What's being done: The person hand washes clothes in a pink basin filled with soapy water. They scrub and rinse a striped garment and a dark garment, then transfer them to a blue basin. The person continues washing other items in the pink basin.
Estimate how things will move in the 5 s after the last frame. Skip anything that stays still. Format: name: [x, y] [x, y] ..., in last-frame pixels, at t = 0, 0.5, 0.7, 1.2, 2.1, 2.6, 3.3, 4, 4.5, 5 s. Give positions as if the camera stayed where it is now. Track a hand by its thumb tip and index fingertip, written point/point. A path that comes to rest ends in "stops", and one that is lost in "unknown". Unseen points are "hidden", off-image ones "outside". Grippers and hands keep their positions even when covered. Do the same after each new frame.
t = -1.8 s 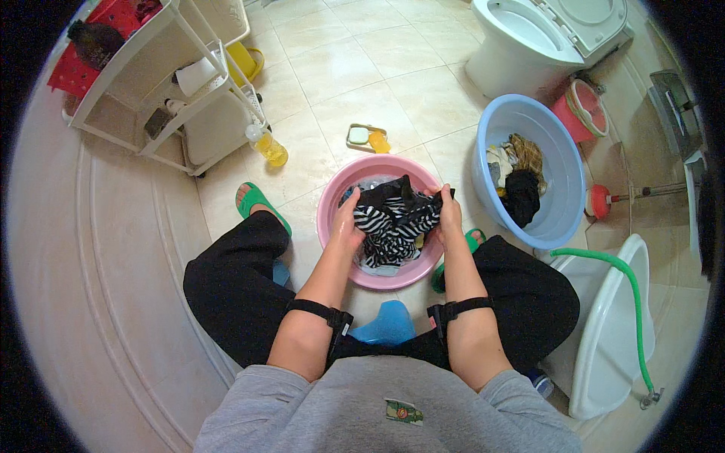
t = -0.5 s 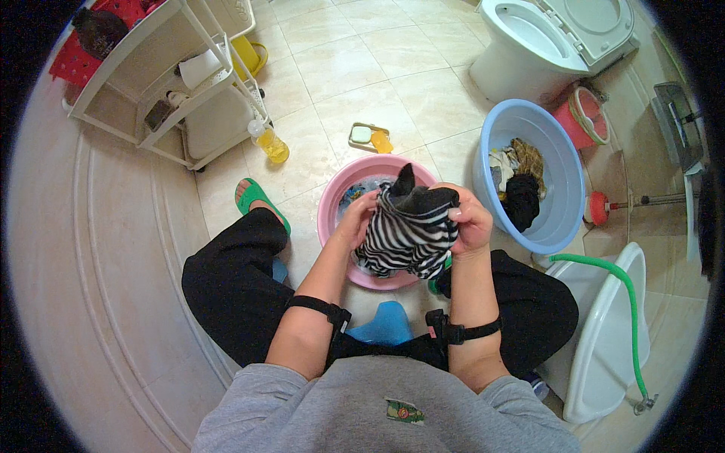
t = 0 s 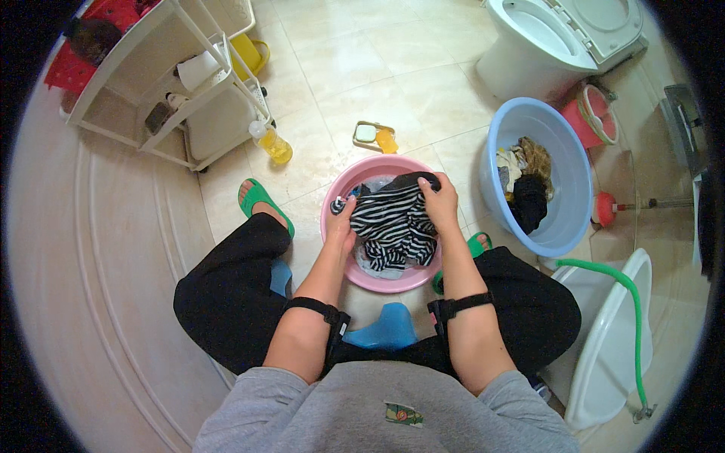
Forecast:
black and white striped garment: [393, 221] [388, 234] [389, 241] [392, 230] [406, 229] [409, 229] [390, 243] [405, 224] [403, 224] [390, 253]
left hand: [355, 198]/[349, 193] [371, 217]/[353, 210] [370, 224]/[357, 216] [369, 216]/[361, 213] [385, 209]/[393, 193] [363, 189]/[372, 191] [381, 204]/[386, 207] [386, 205]/[382, 194] [378, 190]/[380, 186] [367, 203]/[379, 203]
right hand: [421, 180]/[428, 177] [390, 192]/[401, 190] [393, 196]/[400, 197] [409, 183]/[414, 181] [431, 199]/[434, 187] [361, 221]/[368, 209] [396, 189]/[395, 202] [422, 201]/[432, 197] [421, 200]/[419, 180] [375, 200]/[378, 209]

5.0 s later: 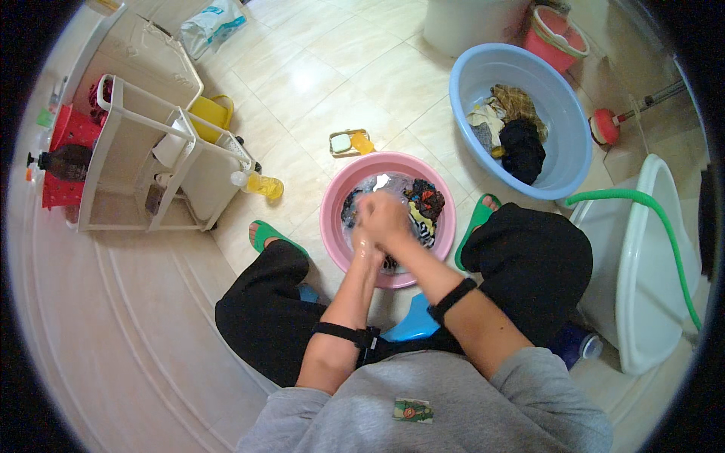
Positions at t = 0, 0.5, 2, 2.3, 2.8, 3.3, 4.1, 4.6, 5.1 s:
black and white striped garment: [392, 249] [391, 246] [396, 235] [391, 229] [397, 244] [386, 218] [397, 229] [397, 227] [403, 228]
left hand: [358, 208]/[370, 205] [370, 207]/[383, 209] [361, 210]/[358, 218] [349, 218]/[354, 220] [372, 219]/[363, 222] [342, 200]/[348, 201] [341, 199]/[351, 198] [360, 203]/[369, 206] [352, 202]/[367, 202]
right hand: [355, 206]/[363, 212] [374, 189]/[379, 199] [382, 186]/[388, 183] [386, 187]/[393, 185] [380, 197]/[388, 192] [400, 176]/[401, 176] [344, 245]/[353, 237] [347, 224]/[356, 225] [355, 212]/[361, 212]

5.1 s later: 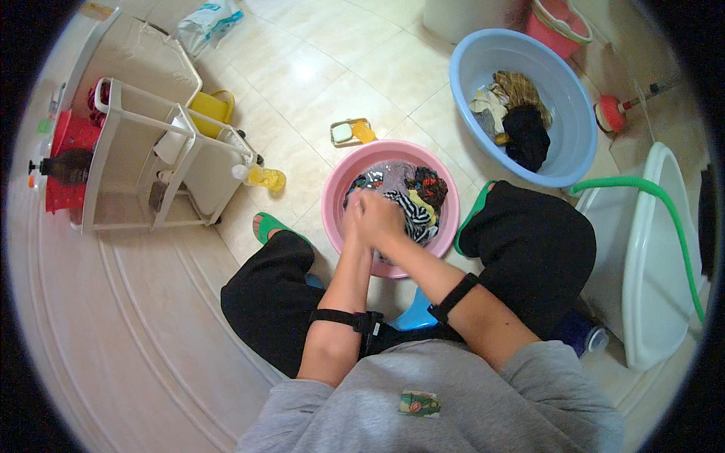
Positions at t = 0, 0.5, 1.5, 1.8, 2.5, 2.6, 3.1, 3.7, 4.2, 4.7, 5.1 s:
black and white striped garment: [406, 216] [399, 218] [381, 221] [379, 224] [394, 229] [396, 228] [397, 221] [395, 218] [396, 218] [385, 217] [387, 207]
left hand: [353, 191]/[368, 191] [388, 205]/[384, 195] [347, 186]/[349, 183] [349, 187]/[352, 185] [364, 190]/[370, 192] [377, 196]/[382, 194] [371, 189]/[378, 188] [334, 199]/[345, 200] [351, 195]/[361, 207] [328, 191]/[348, 190] [334, 194]/[338, 185]
right hand: [356, 201]/[362, 202] [414, 154]/[399, 173] [378, 218]/[384, 198] [370, 207]/[370, 189] [366, 199]/[373, 197] [383, 178]/[391, 181] [396, 170]/[402, 180] [349, 234]/[347, 220] [339, 222]/[351, 227] [387, 196]/[393, 190] [419, 163]/[412, 159]

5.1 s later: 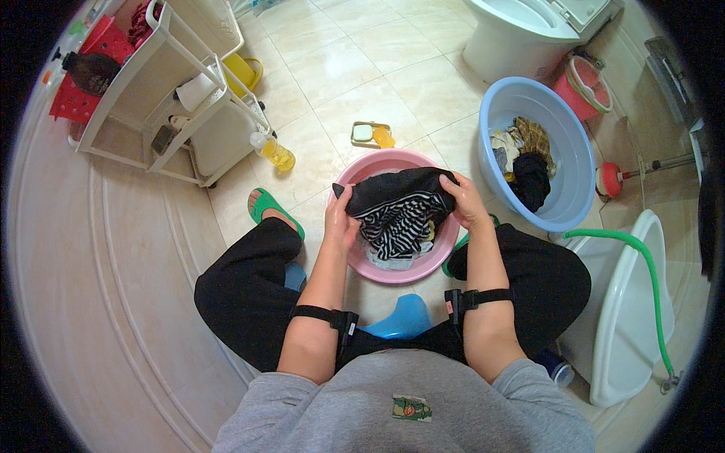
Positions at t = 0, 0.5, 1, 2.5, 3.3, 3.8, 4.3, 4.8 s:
black and white striped garment: [397, 212] [389, 222] [403, 186] [393, 222] [374, 201] [384, 169] [379, 194] [398, 203]
left hand: [348, 186]/[353, 180] [359, 176]/[375, 165] [357, 184]/[368, 172] [395, 223]/[383, 205] [365, 217]/[351, 207] [355, 207]/[356, 204] [378, 213]/[352, 197] [385, 227]/[377, 226]
right hand: [438, 178]/[431, 173] [385, 210]/[386, 178] [389, 184]/[385, 102] [389, 212]/[385, 195] [377, 186]/[366, 167] [376, 182]/[346, 143] [394, 191]/[393, 174] [382, 204]/[379, 188]

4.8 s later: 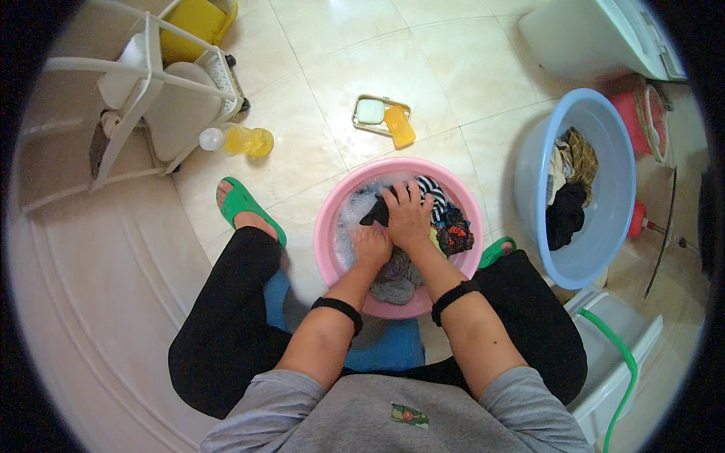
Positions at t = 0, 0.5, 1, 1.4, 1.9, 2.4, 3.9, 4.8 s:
black and white striped garment: [406, 207] [403, 202] [397, 239] [421, 271] [378, 253] [391, 254] [410, 236] [407, 271]
left hand: [385, 231]/[376, 224] [385, 221]/[379, 211] [353, 223]/[390, 230] [386, 241]/[402, 241] [351, 225]/[370, 220] [367, 231]/[390, 238] [411, 261]/[413, 240] [401, 293]/[427, 269]
right hand: [386, 213]/[385, 191] [391, 201]/[388, 185] [416, 274]/[407, 256] [469, 294]/[451, 269] [381, 296]/[389, 220] [406, 283]/[396, 264] [393, 295]/[396, 277] [456, 237]/[421, 244]

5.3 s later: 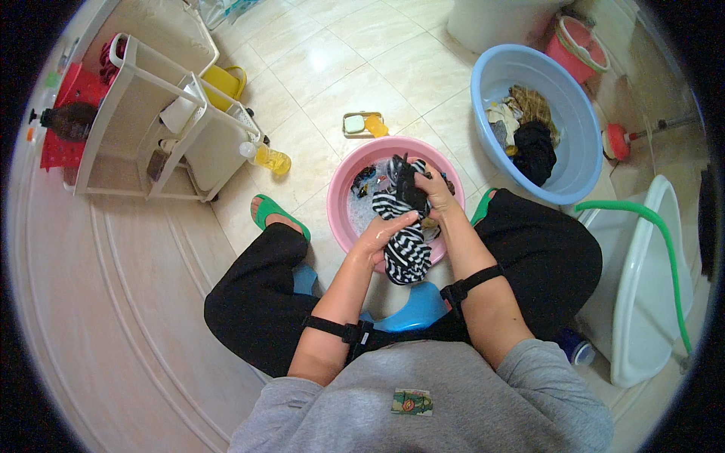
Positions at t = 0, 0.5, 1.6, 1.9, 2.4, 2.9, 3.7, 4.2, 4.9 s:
black and white striped garment: [403, 224] [396, 224] [406, 225] [400, 227] [398, 232] [372, 187] [377, 149] [379, 164] [367, 162]
left hand: [413, 213]/[415, 212] [416, 225]/[404, 217] [393, 202]/[427, 207] [412, 220]/[414, 207] [412, 216]/[402, 203] [383, 189]/[370, 174] [396, 178]/[388, 153] [385, 191]/[388, 162] [351, 153]/[349, 144]
right hand: [412, 174]/[404, 164] [392, 186]/[400, 178] [412, 186]/[406, 168] [387, 189]/[397, 177] [380, 189]/[383, 184] [377, 192]/[409, 143] [371, 222]/[373, 196] [375, 234]/[372, 224] [386, 200]/[398, 165]

